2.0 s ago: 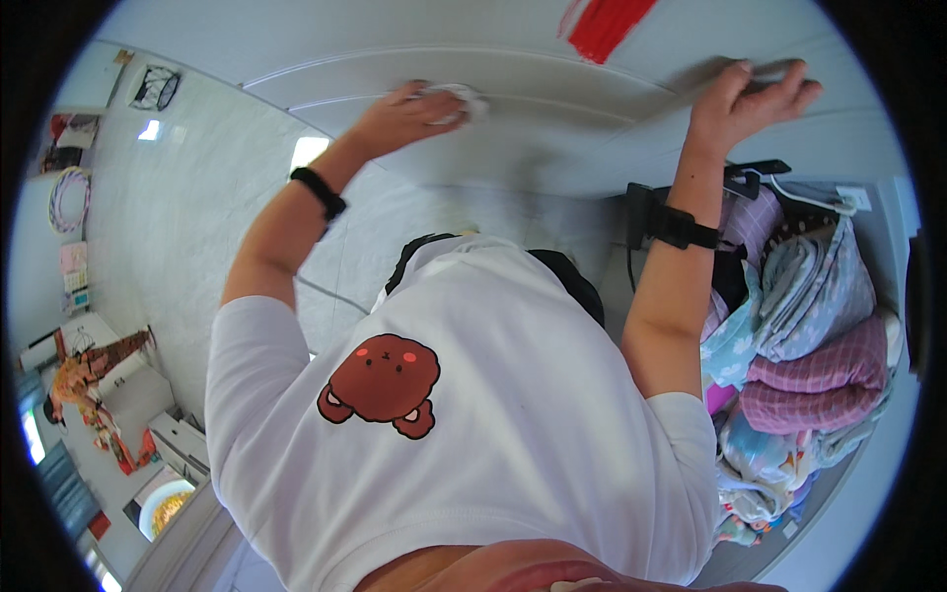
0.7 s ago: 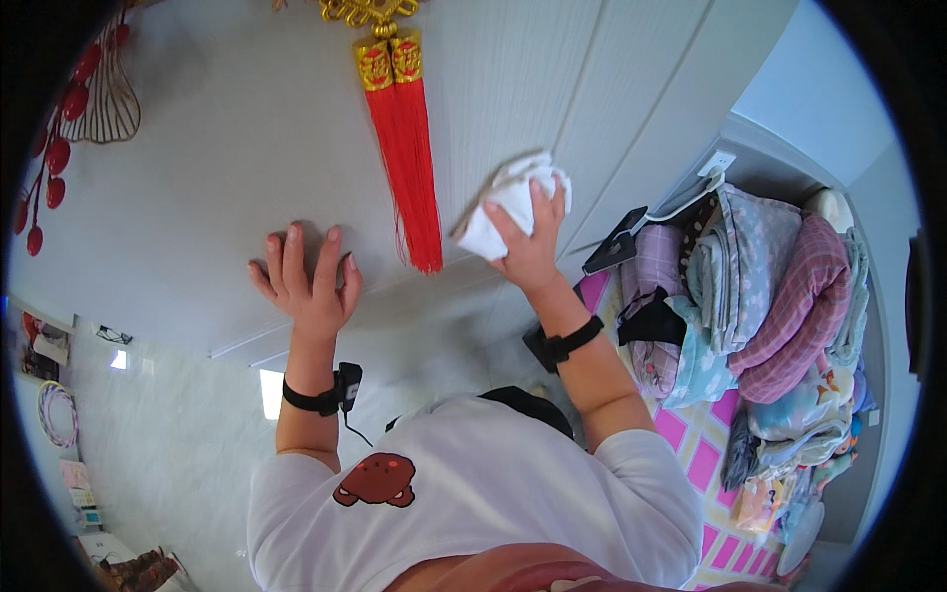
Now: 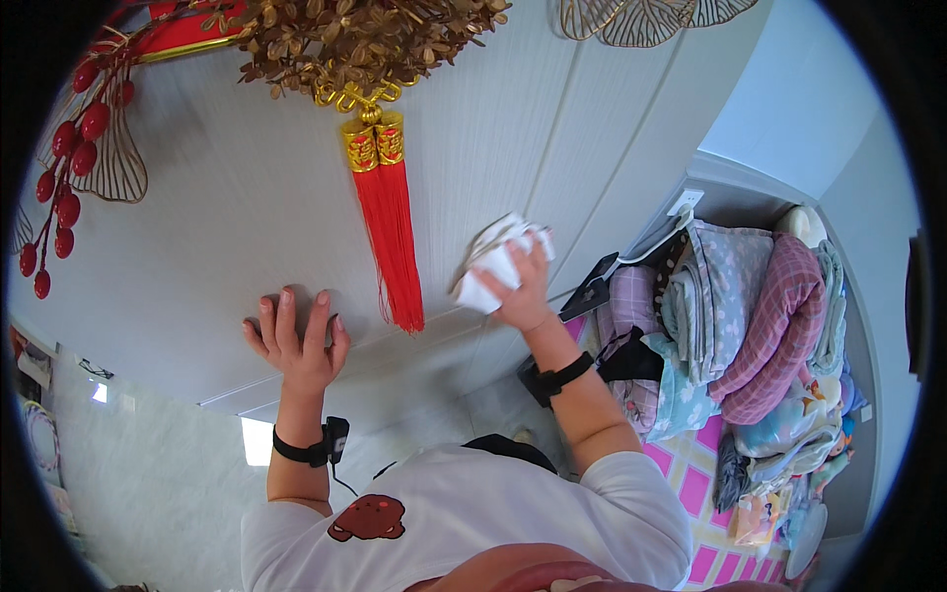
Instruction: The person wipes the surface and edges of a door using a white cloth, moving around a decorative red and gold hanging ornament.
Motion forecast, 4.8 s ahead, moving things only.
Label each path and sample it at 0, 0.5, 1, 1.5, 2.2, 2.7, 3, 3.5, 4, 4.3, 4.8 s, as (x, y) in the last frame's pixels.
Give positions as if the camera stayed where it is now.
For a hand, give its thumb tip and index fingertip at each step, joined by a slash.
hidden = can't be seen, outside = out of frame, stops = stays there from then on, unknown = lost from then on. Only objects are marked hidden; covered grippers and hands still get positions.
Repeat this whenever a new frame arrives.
white cloth: (500, 260) (497, 241) (596, 137) (634, 144) (617, 170) (587, 227) (513, 247) (587, 251) (535, 291) (509, 308) (488, 307)
right hand: (474, 281)/(472, 261) (472, 272)/(479, 240) (546, 174)/(600, 122) (593, 160)/(644, 126) (573, 190)/(627, 156) (545, 248)/(589, 215) (482, 277)/(520, 234) (556, 255)/(598, 236) (537, 273)/(580, 262) (489, 311)/(527, 305) (466, 307)/(513, 295)

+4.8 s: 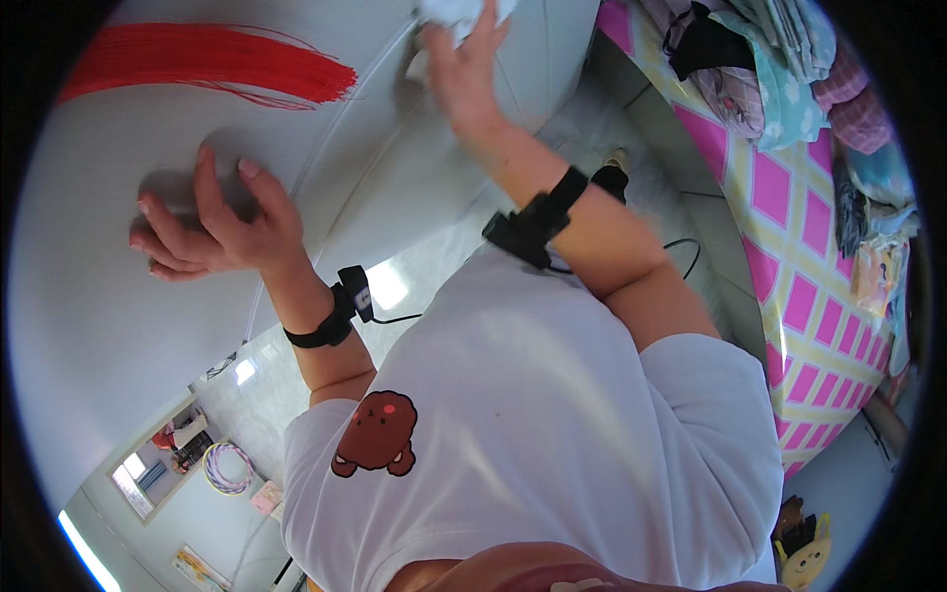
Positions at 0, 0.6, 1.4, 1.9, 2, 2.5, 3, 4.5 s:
white cloth: (460, 18) (495, 37) outside outside (452, 2) (473, 1) (479, 48) outside
right hand: (428, 34)/outside (466, 34)/(513, 4) (462, 12)/outside (463, 24)/outside (434, 49)/outside (450, 31)/outside (469, 38)/(491, 23) (428, 4)/outside

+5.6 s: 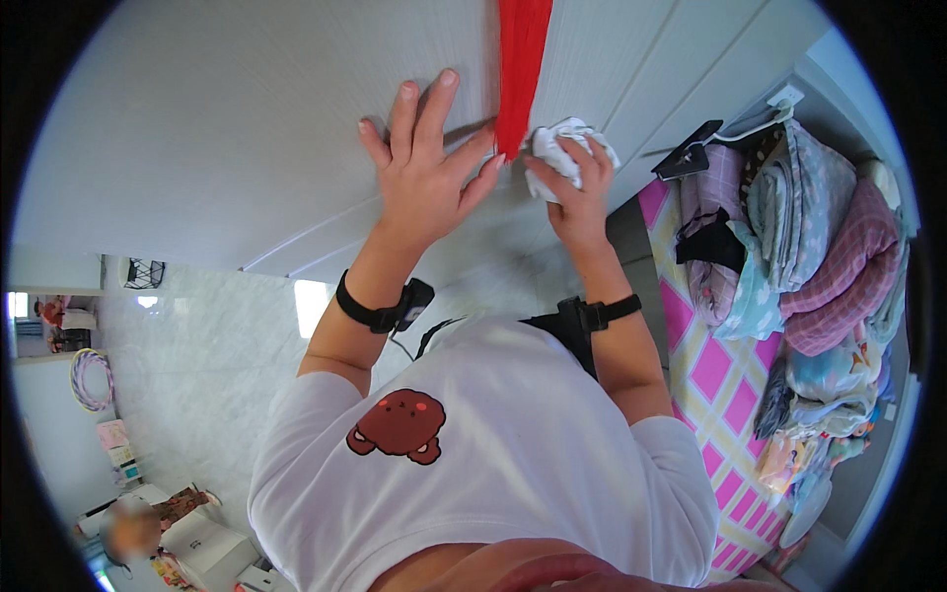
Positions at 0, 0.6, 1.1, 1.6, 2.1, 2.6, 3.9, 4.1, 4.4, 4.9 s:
white cloth: (570, 154) (590, 96) (653, 121) (588, 137) (646, 42) (663, 178) (270, 111) (276, 103) (273, 103) (258, 101)
left hand: (493, 154)/(491, 130) (498, 117)/(485, 63) (494, 162)/(490, 137) (502, 130)/(492, 68) (498, 131)/(498, 93) (493, 150)/(467, 144) (325, 133)/(220, 93) (333, 111)/(222, 83) (329, 104)/(229, 76) (307, 110)/(215, 81)
right hand: (561, 180)/(537, 155) (561, 134)/(531, 101) (635, 146)/(626, 110) (573, 166)/(557, 139) (619, 82)/(604, 32) (647, 192)/(680, 157) unknown

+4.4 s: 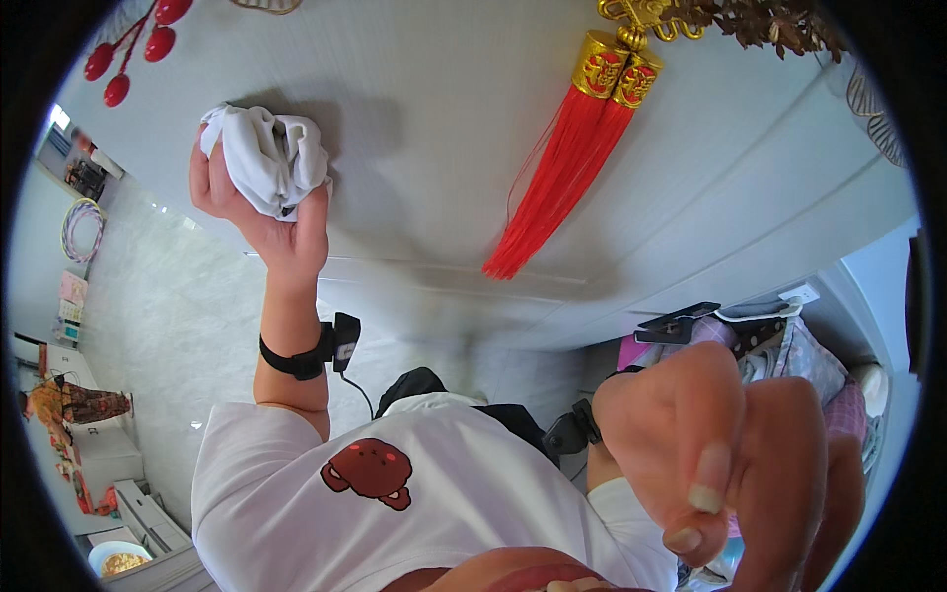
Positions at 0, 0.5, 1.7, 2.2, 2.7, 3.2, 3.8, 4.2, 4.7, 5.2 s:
white cloth: (271, 158) (270, 144) (278, 149) (287, 156) (310, 158) (217, 115) (182, 135) (257, 151) (304, 166) (290, 189)
left hand: (317, 171)/(244, 126) (308, 163)/(241, 118) (316, 167)/(247, 127) (325, 173)/(262, 130) (348, 184)/(286, 137) (274, 133)/(192, 99) (240, 141)/(165, 129) (281, 179)/(225, 148) (313, 188)/(277, 145) (293, 200)/(247, 173)
right hand: (691, 540)/(760, 549) (654, 586)/outside unknown

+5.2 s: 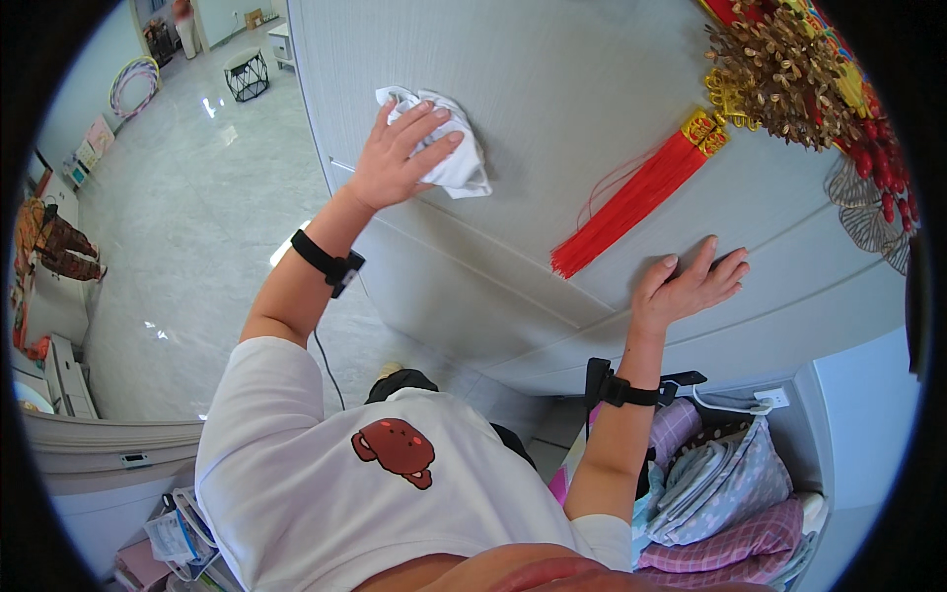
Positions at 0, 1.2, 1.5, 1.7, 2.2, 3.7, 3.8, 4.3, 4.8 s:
white cloth: (438, 141) (503, 70) (435, 11) (497, 136) (389, 73) (410, 118) (374, 85) (435, 135) (453, 124)
left hand: (425, 151)/(420, 105) (488, 103)/(518, 48) (459, 48)/outside (480, 163)/(515, 136) (428, 111)/(395, 56) (456, 143)/(399, 93) (421, 98)/(349, 68) (466, 159)/(398, 108) (483, 158)/(434, 97)

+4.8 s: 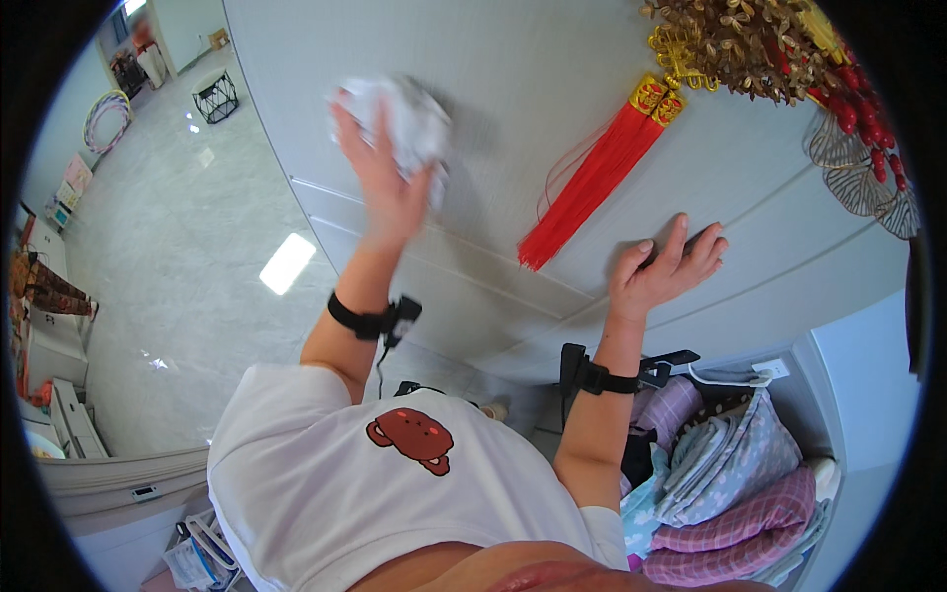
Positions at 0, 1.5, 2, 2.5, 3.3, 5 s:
white cloth: (400, 127) (435, 117) (431, 165) (440, 182) (298, 95) (372, 107)
left hand: (435, 158)/(376, 103) (450, 146)/(445, 92) (446, 186)/(442, 139) (445, 208)/(453, 170) (346, 106)/(295, 70) (405, 143)/(392, 94)

